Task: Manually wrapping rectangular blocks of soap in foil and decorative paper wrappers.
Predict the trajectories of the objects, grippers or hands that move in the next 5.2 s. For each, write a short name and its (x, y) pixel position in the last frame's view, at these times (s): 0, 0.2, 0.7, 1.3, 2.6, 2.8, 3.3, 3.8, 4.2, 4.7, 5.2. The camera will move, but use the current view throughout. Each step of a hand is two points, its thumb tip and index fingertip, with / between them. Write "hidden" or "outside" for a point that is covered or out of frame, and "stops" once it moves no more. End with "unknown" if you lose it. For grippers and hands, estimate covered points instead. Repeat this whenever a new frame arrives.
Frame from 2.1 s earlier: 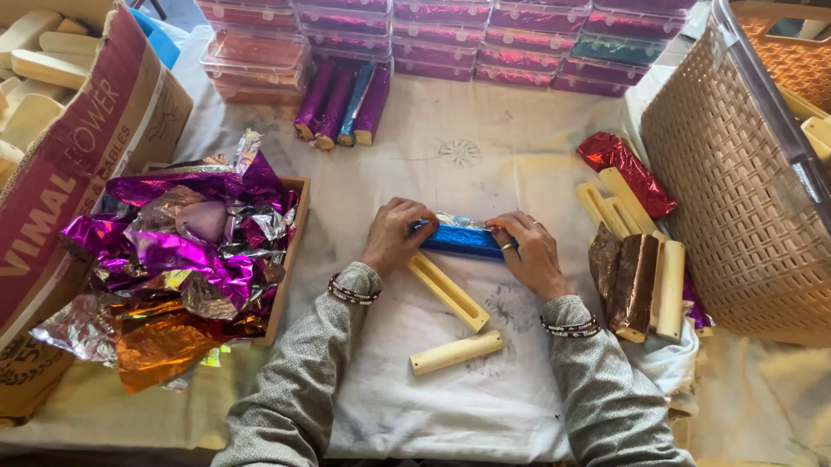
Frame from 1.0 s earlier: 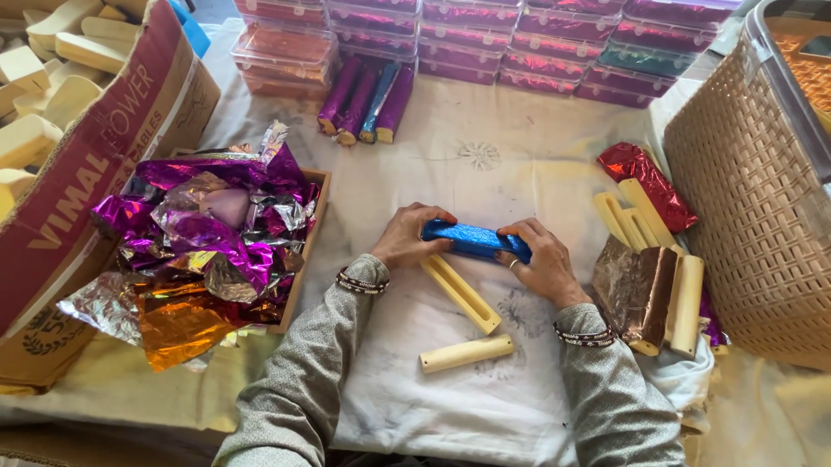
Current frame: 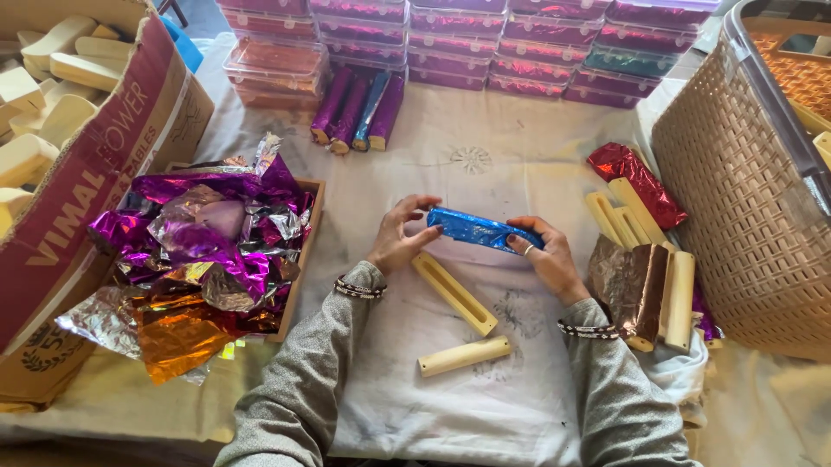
blue foil-wrapped block: (483, 231) (483, 234) (474, 232) (471, 234) (371, 96) (368, 104) stops
slotted yellow block: (454, 294) (454, 294) (454, 294) (454, 294) (454, 294) (454, 294) (454, 294) (468, 262) (463, 262) stops
brown and silver foil wrapper: (628, 288) (628, 288) (628, 288) (628, 288) (628, 288) (628, 288) (628, 288) (628, 288) (628, 288) (628, 288) (606, 279)
slotted yellow block: (605, 221) (605, 221) (605, 221) (605, 221) (605, 221) (605, 221) (605, 221) (605, 221) (598, 223) (589, 226) (508, 245)
slotted yellow block: (627, 227) (627, 227) (627, 227) (627, 227) (627, 227) (627, 227) (627, 227) (627, 227) (600, 228) (563, 230) (521, 232)
left hand: (441, 230)/(439, 200) (450, 248)/(447, 190) (448, 238)/(445, 218) (449, 246)/(446, 219) (353, 104)/(337, 117) (347, 109)/(327, 113) (472, 359)/(481, 282) (479, 280)/(474, 253) (473, 273)/(461, 243) (472, 271)/(459, 246) (473, 269)/(459, 232)
right hand: (510, 239)/(509, 225) (513, 238)/(507, 229) (502, 248)/(501, 223) (512, 230)/(505, 218) (501, 229)/(497, 226) (501, 230)/(499, 227) (514, 230)/(508, 228) (509, 231)/(504, 230) (563, 224)/(586, 204) (585, 237)/(613, 223) (508, 252)/(503, 233)

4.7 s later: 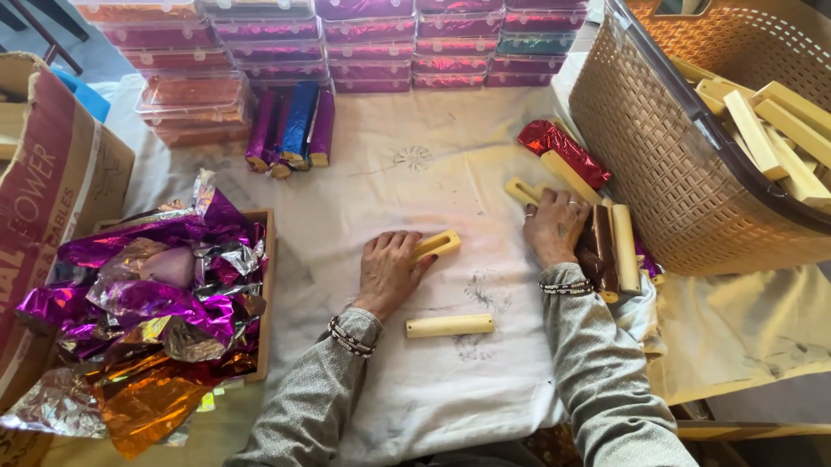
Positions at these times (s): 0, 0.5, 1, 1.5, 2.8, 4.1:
brown and silver foil wrapper: (597, 249) (550, 240) (531, 218) (472, 234) (419, 209) (431, 238)
slotted yellow block: (530, 196) (460, 226) (454, 225) (454, 225) (495, 198) (501, 203)
slotted yellow block: (508, 204) (471, 213) (476, 213) (476, 213) (507, 177) (508, 176)
slotted yellow block: hidden (575, 281) (536, 261) (563, 273) (556, 201) (550, 202)
left hand: (434, 258)/(417, 237) (435, 256)/(414, 224) (432, 252)/(418, 224) (440, 259)/(425, 215) (394, 226)/(387, 209) (425, 257)/(420, 233)
right hand: (530, 206)/(552, 189) (464, 234)/(456, 217) (524, 221)/(542, 199) (466, 241)/(462, 212) (499, 214)/(490, 191) (457, 233)/(460, 227)

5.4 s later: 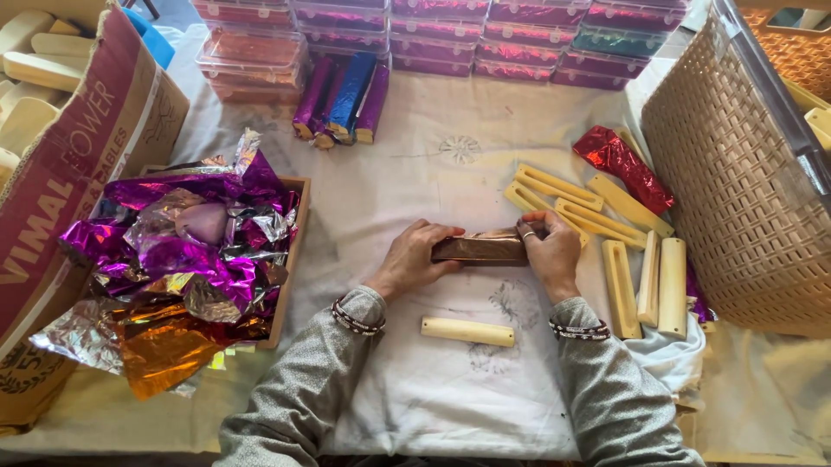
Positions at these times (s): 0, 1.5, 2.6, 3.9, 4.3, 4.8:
brown and silver foil wrapper: (482, 248) (469, 232) (474, 226) (474, 241) (468, 241) (439, 203)
slotted yellow block: (545, 214) (545, 214) (545, 214) (545, 214) (545, 214) (563, 203)
slotted yellow block: (558, 187) (558, 187) (558, 187) (558, 187) (558, 187) (570, 171)
left hand: (455, 266)/(460, 234) (437, 220)/(433, 209) (443, 237)/(435, 197) (442, 245)/(442, 210) (442, 247)/(443, 221) (417, 220)/(405, 190)
right hand: (521, 223)/(525, 218) (501, 261)/(497, 222) (510, 239)/(509, 212) (506, 231)/(510, 209) (499, 243)/(506, 214) (537, 224)/(560, 196)

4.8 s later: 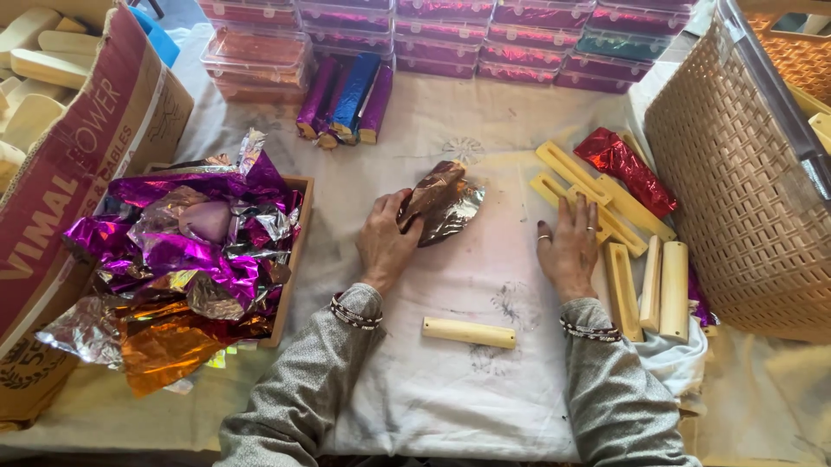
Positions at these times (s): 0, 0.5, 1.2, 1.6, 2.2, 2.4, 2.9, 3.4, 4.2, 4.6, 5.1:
slotted yellow block: hidden hidden (455, 223) (442, 211) (460, 253) (461, 251) (467, 256) (469, 255) (458, 241) (457, 238) (491, 206)
brown and silver foil wrapper: (441, 204) (461, 222) (417, 195) (433, 217) (434, 208) (443, 203) (432, 200) (432, 200) (432, 200) (436, 202) (447, 208)
slotted yellow block: hidden hidden (438, 195) (417, 192) (460, 243) (459, 234) (469, 235) (470, 233) (458, 229) (460, 225) (499, 195)
left hand: (419, 221)/(407, 190) (447, 238)/(438, 210) (454, 241)/(440, 205) (424, 231)/(408, 212) (455, 272)/(455, 237) (457, 269)/(449, 213) (451, 262)/(441, 241) (451, 263)/(441, 242) (443, 245)/(436, 196) (445, 243)/(428, 193) (446, 261)/(451, 209)
right hand: (539, 225)/(562, 197) (479, 248)/(488, 219) (473, 255)/(465, 235) (471, 256)/(467, 240) (471, 261)/(470, 230) (469, 263)/(471, 230) (489, 243)/(492, 227) (491, 239)/(497, 236) (487, 244)/(490, 231) (484, 251)/(478, 218) (509, 225)/(522, 198)

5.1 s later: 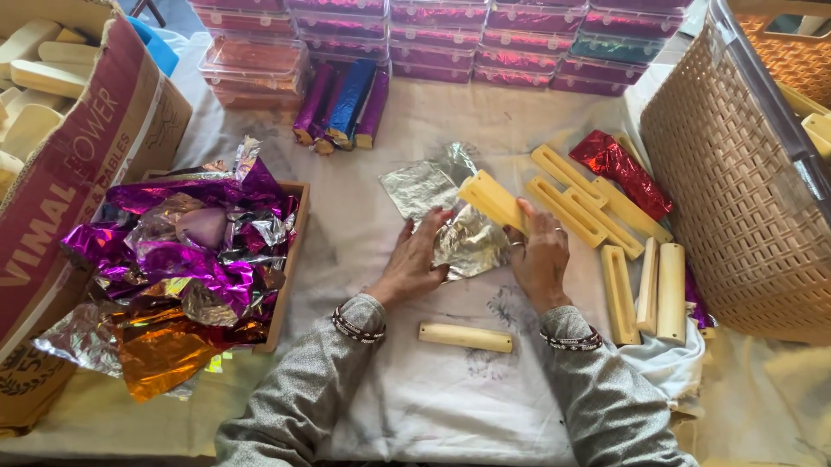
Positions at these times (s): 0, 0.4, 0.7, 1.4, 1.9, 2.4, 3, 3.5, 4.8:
slotted yellow block: (490, 209) (458, 250) (462, 236) (464, 252) (464, 252) (465, 257) hidden hidden hidden
brown and silver foil wrapper: (444, 211) (443, 196) (444, 200) (448, 195) (448, 198) (448, 201) (449, 195) (444, 206) (442, 206)
slotted yellow block: (497, 197) (461, 236) (467, 223) (464, 239) (464, 239) (467, 243) (470, 240) (464, 236) hidden
left hand: (445, 264)/(449, 212) (425, 232)/(429, 200) (437, 257)/(430, 204) (451, 258)/(452, 227) (446, 259)/(449, 234) (447, 260)/(451, 234) (455, 257)/(457, 247) (446, 238)/(441, 236) (449, 247)/(444, 230)
right hand: (508, 228)/(520, 200) (485, 250)/(478, 221) (494, 247)/(487, 217) (481, 249)/(476, 225) (480, 249)/(478, 226) (478, 260)/(478, 230) (483, 258)/(477, 226) (476, 264)/(477, 230) (480, 252)/(471, 230)

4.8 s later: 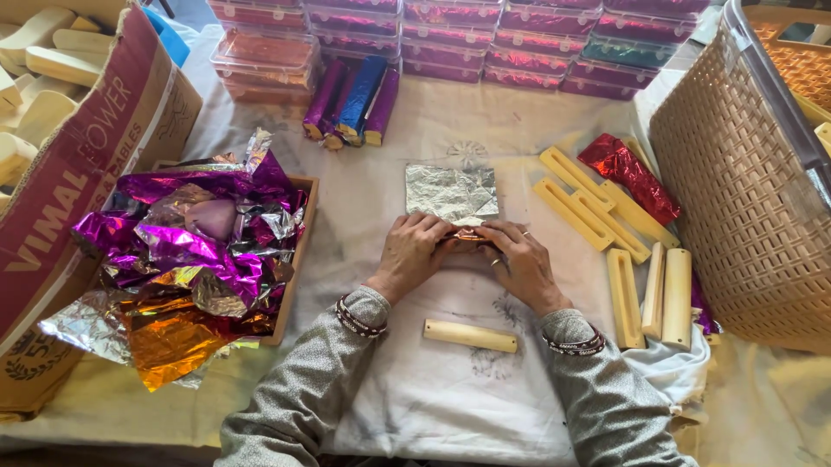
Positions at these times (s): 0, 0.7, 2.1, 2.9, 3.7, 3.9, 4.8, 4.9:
brown and silver foil wrapper: (452, 204) (457, 212) (462, 224) (460, 230) (464, 240) stops
left hand: (456, 246)/(451, 228) (439, 248)/(437, 220) (442, 239)/(444, 229) (442, 240)/(437, 225) (436, 229)/(439, 222) (438, 231)/(440, 224) (437, 241)/(437, 226) (436, 246)/(439, 228)

